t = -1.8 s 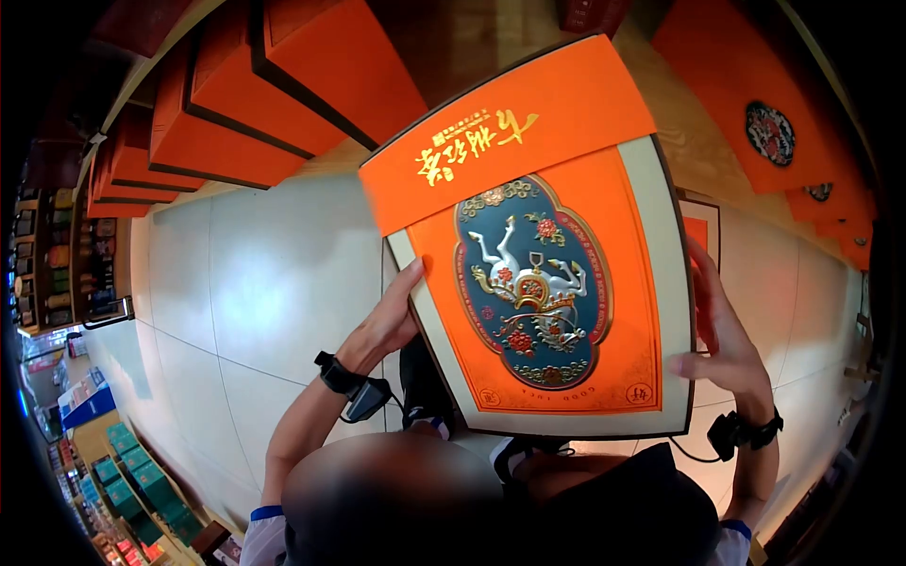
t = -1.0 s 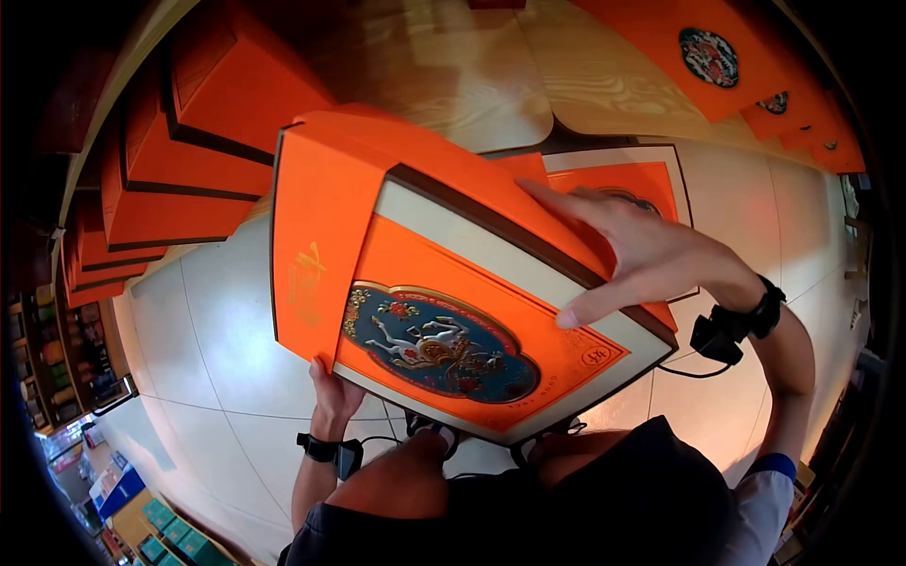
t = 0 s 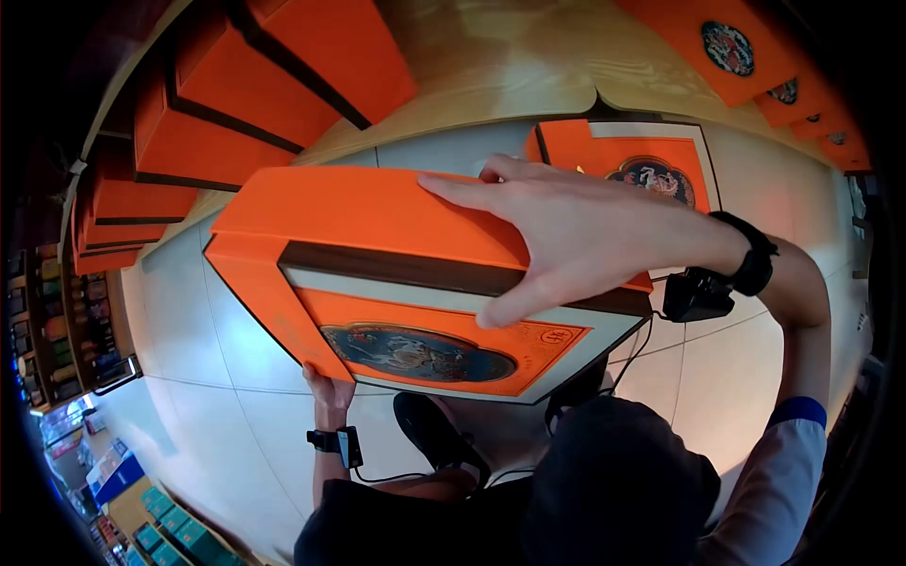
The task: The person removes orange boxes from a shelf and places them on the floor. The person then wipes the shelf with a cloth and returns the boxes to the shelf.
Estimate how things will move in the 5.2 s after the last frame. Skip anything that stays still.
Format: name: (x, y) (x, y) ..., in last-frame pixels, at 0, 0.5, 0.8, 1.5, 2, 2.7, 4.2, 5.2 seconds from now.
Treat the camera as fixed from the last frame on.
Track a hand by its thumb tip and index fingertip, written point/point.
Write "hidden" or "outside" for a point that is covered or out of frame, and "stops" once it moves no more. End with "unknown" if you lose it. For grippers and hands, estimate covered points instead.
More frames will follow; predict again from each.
orange gift box with horse emblem: (418, 297) (393, 311) (413, 302) (412, 311) (410, 288) (428, 289) stops
orange gift box with horse emblem: (333, 50) (333, 50) (333, 50) (333, 50) (333, 50) (333, 50) (333, 50) (313, 42)
left hand: (303, 361)/(327, 323) (314, 333)/(340, 307) (321, 311)/(345, 290) (309, 337)/(331, 317) (345, 357)/(356, 339) (366, 359)/(373, 343) (168, 408)/(171, 394) (248, 269)/(262, 258)
right hand: (501, 308)/(450, 176) (430, 385)/(407, 240) (470, 379)/(483, 240) (458, 288)/(443, 216) (405, 218)/(421, 195) (406, 223)/(435, 201) (536, 167)/(551, 92) (238, 81)/outside

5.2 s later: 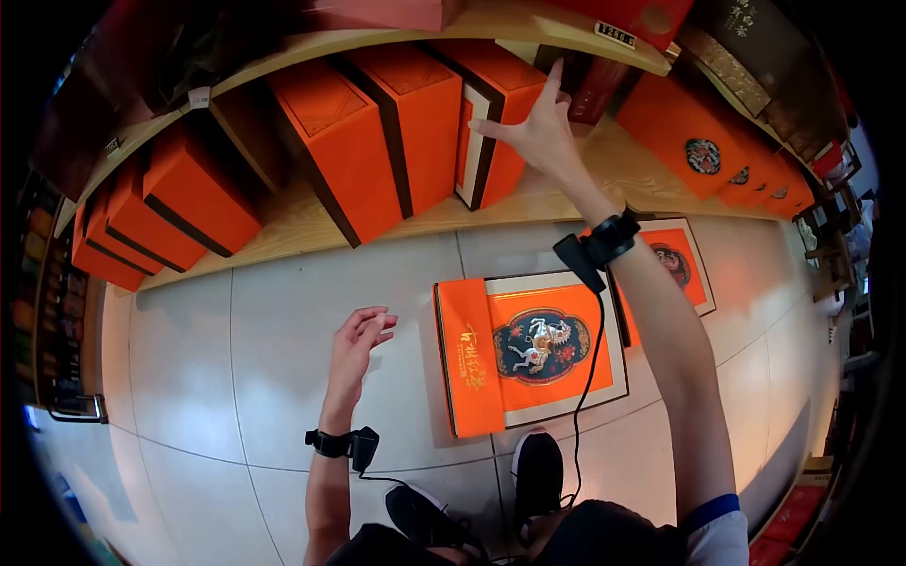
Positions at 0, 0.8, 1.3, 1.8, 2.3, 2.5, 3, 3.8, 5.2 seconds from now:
orange gift box with horse emblem: (501, 125) (497, 130) (505, 146) (523, 155) (544, 162) (552, 164) (580, 188) (609, 228) (493, 332)
left hand: (379, 312)/(387, 306) (397, 316)/(401, 304) (435, 313)/(441, 300) (498, 297)/(510, 299) (512, 265)/(536, 275) (522, 255)/(549, 263) (519, 237)/(554, 235) (548, 271)/(553, 270) (461, 410)/(472, 392)
right hand: (473, 124)/(564, 65) (473, 118)/(535, 71) (504, 143)/(565, 90) (546, 171)/(613, 117) (607, 177)/(654, 140) (629, 183)/(672, 150) (680, 209)/(694, 193) (729, 263)/(710, 254) (632, 252)/(610, 244)

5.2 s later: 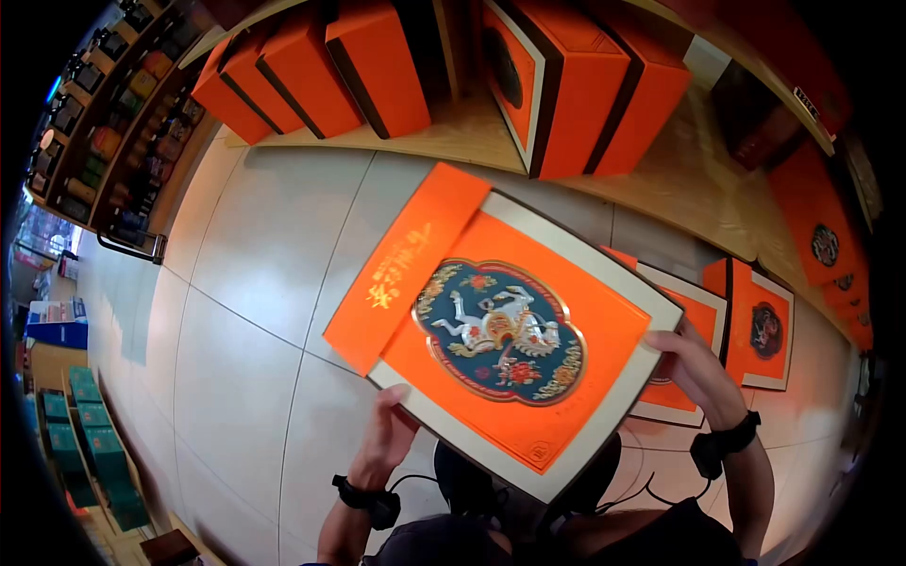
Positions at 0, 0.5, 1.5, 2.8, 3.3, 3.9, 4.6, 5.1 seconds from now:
orange gift box with horse emblem: (495, 328) (422, 331) stops
left hand: (397, 384)/(427, 373) (342, 384)/(367, 366) (350, 380)/(372, 368) (362, 382)/(376, 379) (357, 384)/(366, 386) (362, 385)/(372, 388) (316, 368)/(315, 371) (468, 249)/(468, 253)
right hand: (651, 332)/(647, 305) (531, 290)/(547, 270) (512, 276)/(530, 266) (516, 283)/(533, 265) (518, 286)/(532, 266) (522, 281)/(537, 277) (610, 95)/(649, 70) (571, 47)/(604, 4)

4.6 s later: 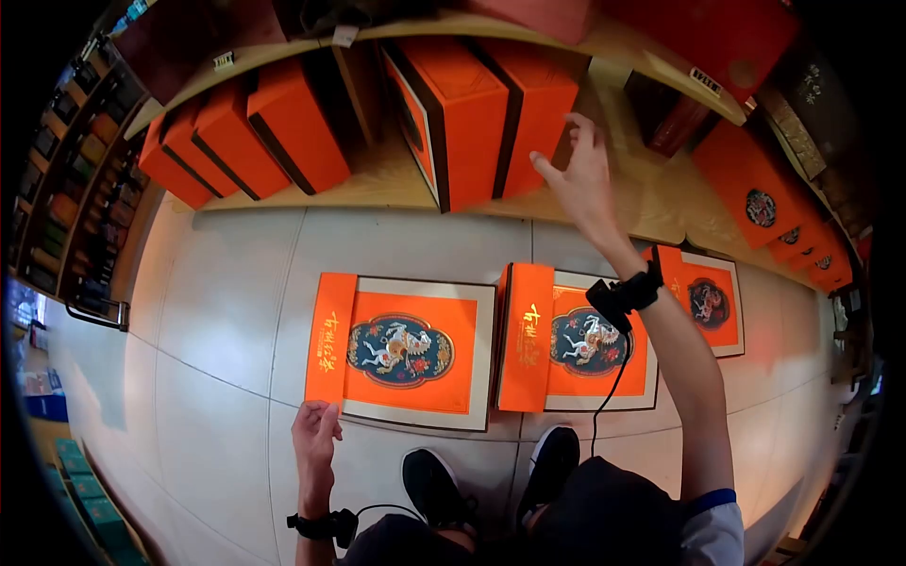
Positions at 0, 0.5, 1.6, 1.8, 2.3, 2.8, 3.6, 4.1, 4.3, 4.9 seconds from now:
orange gift box with horse emblem: (535, 116) (535, 116) (537, 123) (535, 122) (543, 129) (551, 141) (559, 166) (558, 179) (567, 177) (586, 187)
left hand: (333, 402)/(330, 405) (449, 286)/(448, 288) (501, 219)/(503, 224) (503, 221)/(506, 228) (517, 227)/(520, 235) (516, 227)/(529, 242) (532, 263)/(553, 286) (535, 268)/(563, 292) (522, 240)/(567, 256) (517, 211)/(559, 205)
right hand: (538, 149)/(569, 121) (507, 112)/(533, 69) (509, 120)/(562, 68) (508, 126)/(558, 72) (519, 133)/(571, 80) (535, 152)/(588, 97) (563, 178)/(620, 118) (581, 193)/(641, 129) (593, 198)/(652, 135) (636, 216)/(681, 165)

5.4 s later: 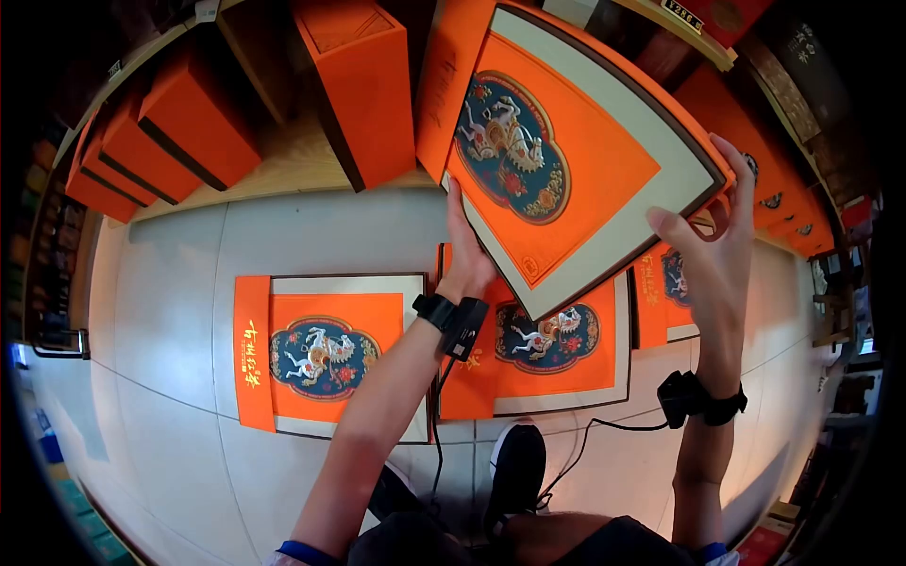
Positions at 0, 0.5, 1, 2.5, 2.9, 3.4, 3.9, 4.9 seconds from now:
orange gift box with horse emblem: (545, 153) (590, 192) (612, 288) (159, 457) (165, 428) (178, 429) (181, 424) (187, 419)
left hand: (451, 173)/(499, 165) (481, 197)/(527, 205) (524, 324)/(539, 322) (167, 511)/(191, 477) (166, 491)/(183, 463) (171, 485)/(181, 456) (170, 475)/(177, 447) (176, 464)/(190, 437)
right hand: (657, 206)/(710, 138) (741, 277)/(746, 233) (767, 363)/(756, 326) (234, 498)/(305, 344) (185, 397)/(246, 316) (207, 387)/(234, 318) (203, 386)/(227, 313) (217, 376)/(251, 313)

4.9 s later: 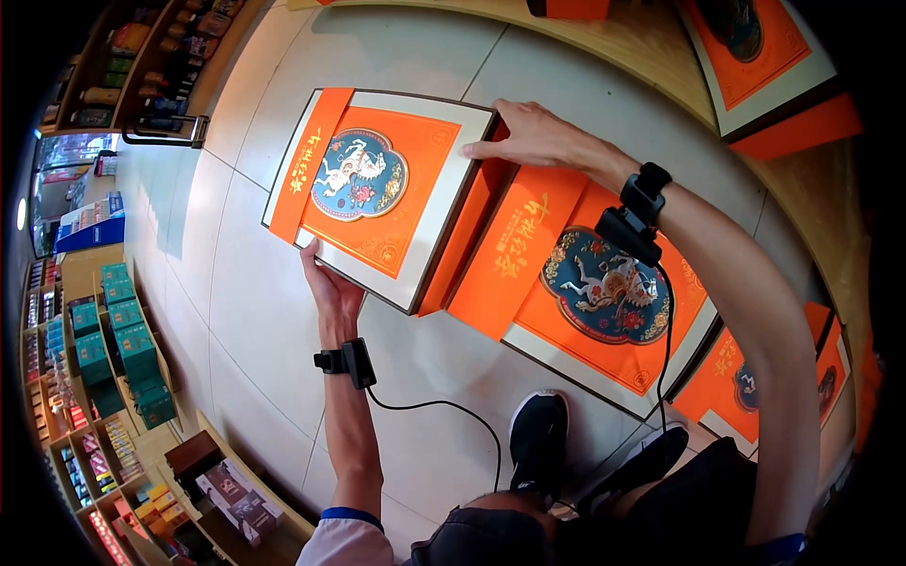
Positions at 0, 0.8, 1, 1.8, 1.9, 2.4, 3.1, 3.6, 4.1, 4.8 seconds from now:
orange gift box with horse emblem: (767, 68) (767, 68) (767, 68) (767, 68) (767, 68) (767, 68) (767, 68) (781, 26) (800, 50) (789, 102)
left hand: (314, 235)/(338, 216) (307, 230)/(333, 209) (309, 228)/(335, 209) (321, 218)/(344, 200) (321, 217)/(343, 198) (321, 215)/(343, 208) (288, 252)/(294, 219) (219, 400)/(220, 358) (509, 405)/(525, 371) (713, 140)/(736, 172)
right hand: (465, 151)/(504, 121) (467, 166)/(508, 145) (466, 168)/(502, 136) (468, 147)/(495, 123) (466, 148)/(493, 117) (553, 107)/(568, 80) unknown

